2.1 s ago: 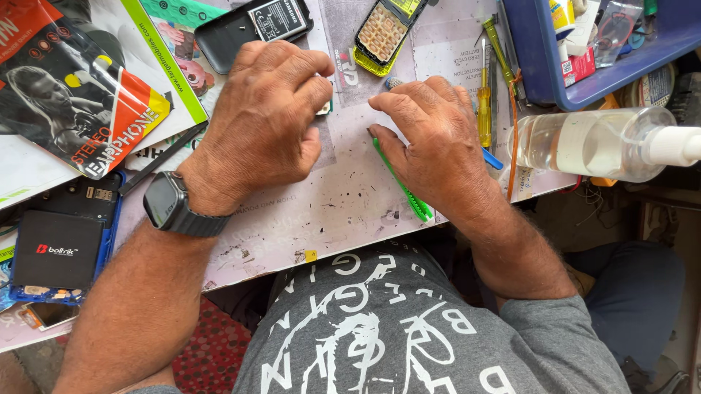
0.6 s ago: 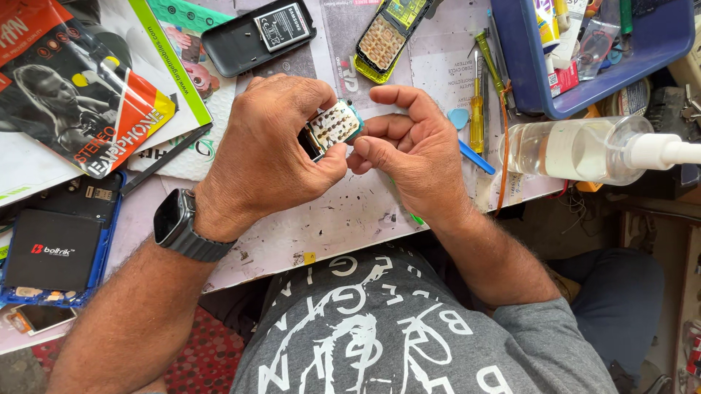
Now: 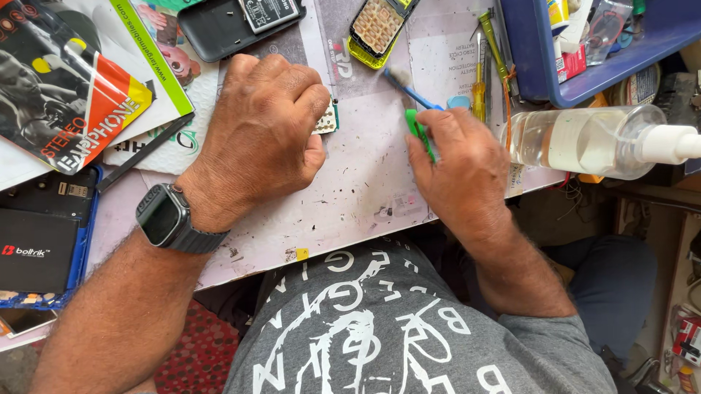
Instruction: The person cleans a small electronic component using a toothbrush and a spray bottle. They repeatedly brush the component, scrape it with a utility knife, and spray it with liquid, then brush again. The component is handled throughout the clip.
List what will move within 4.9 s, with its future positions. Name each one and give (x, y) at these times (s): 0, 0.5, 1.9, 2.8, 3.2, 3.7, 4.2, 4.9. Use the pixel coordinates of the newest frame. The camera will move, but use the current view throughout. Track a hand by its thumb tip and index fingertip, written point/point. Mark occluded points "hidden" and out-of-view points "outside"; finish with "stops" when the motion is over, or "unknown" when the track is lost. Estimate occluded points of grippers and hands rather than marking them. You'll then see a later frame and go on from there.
green utility knife: (422, 137) (428, 146) (414, 132) (433, 158) (428, 156) (377, 161) (388, 156) (386, 156)
left hand: (312, 136)/(318, 107) (320, 135)/(322, 109) (312, 138)/(315, 119) (323, 133)/(324, 120) (318, 140)/(314, 125) stops
right hand: (406, 138)/(416, 118) (409, 150)/(425, 127) (341, 147)/(331, 129) (418, 157)/(432, 147) (417, 151)/(429, 147) (384, 169)/(384, 159) (373, 165)/(363, 151) (375, 165)/(360, 147)

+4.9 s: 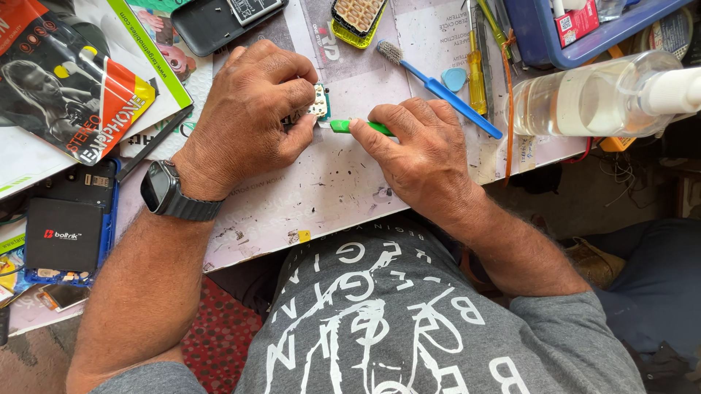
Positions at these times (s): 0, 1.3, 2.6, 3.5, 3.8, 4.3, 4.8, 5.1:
green utility knife: (380, 130) (378, 129) (382, 129) (378, 129) (379, 129) (375, 129) (382, 145) (385, 119)
right hand: (372, 141)/(353, 123) (373, 141)/(352, 121) (373, 142)/(354, 121) (370, 140)/(352, 123) (370, 140)/(352, 123) (370, 140)/(352, 123) (386, 153)/(369, 139) (405, 139)/(400, 116)

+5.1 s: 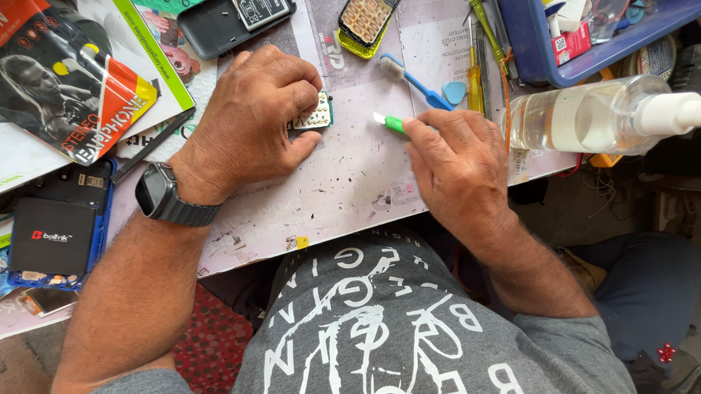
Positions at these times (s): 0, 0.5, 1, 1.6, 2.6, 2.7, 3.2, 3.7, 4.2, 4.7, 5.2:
phone circuit board with screen and white keypad: (314, 113) (308, 118) (323, 101) (314, 63) (312, 81) (315, 90) (337, 158) (337, 124) (342, 126) stops
green utility knife: (401, 127) (452, 135) (452, 135) (452, 135) (452, 135) (452, 135) (452, 135) (452, 135) (423, 122) (422, 170) (406, 145)
left hand: (313, 135)/(306, 115) (310, 134)/(308, 107) (321, 132)/(304, 72) (329, 105)/(326, 63) (330, 126)/(325, 31) (316, 128)/(308, 15) (335, 150)/(332, 93) (341, 138)/(335, 95) (335, 132)/(338, 106) (339, 144)/(338, 121) (345, 144)/(340, 116)
right hand: (410, 146)/(407, 123) (340, 123)/(339, 86) (353, 102)/(351, 64) (364, 97)/(370, 74) (362, 110)/(358, 82) (364, 114)/(360, 85) (362, 139)/(345, 121) (392, 133)/(392, 104) (428, 134)/(434, 112) (434, 166)/(419, 152) (409, 162)/(402, 140)

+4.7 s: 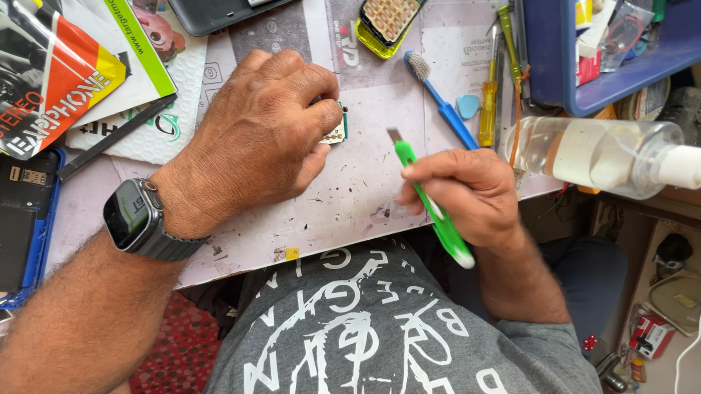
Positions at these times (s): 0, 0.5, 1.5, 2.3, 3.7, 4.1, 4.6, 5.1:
green utility knife: (432, 202) (431, 189) (423, 190) (425, 196) (419, 189) (419, 191) (416, 191) (411, 189)
right hand: (421, 184)/(406, 166) (397, 177)/(396, 156) (383, 170)/(397, 156) (384, 175)/(397, 166) (379, 172)/(397, 159) (384, 177)/(398, 162) (376, 179)/(393, 161) (365, 182)/(389, 160)

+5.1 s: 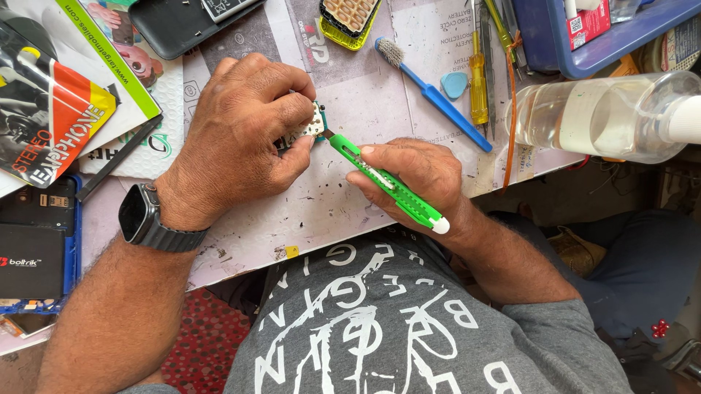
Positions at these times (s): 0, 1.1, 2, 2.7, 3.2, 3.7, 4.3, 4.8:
green utility knife: (386, 182) (388, 204) (383, 185) (381, 188) (381, 187) (379, 188) stops
right hand: (349, 179)/(366, 154) (364, 189)/(364, 176) (362, 182)/(364, 160) (347, 188)/(371, 167) (347, 191)/(368, 164) stops

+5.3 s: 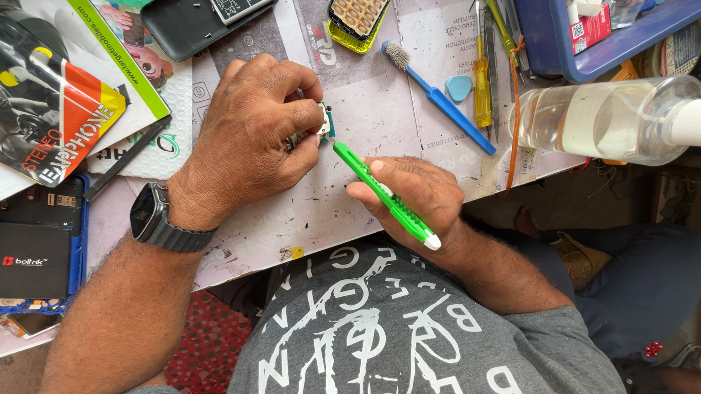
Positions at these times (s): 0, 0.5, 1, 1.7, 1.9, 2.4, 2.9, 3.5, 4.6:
green utility knife: (384, 194) (383, 191) (391, 191) (383, 189) (383, 189) (385, 189) (385, 187) (397, 190) (418, 110)
right hand: (350, 194)/(374, 167) (349, 192)/(372, 166) (354, 191)/(377, 165) (349, 190)/(371, 164) (350, 190)/(370, 167) (352, 187)/(374, 166) (351, 186)/(372, 164) (363, 181)/(388, 160) (403, 136)/(411, 109)

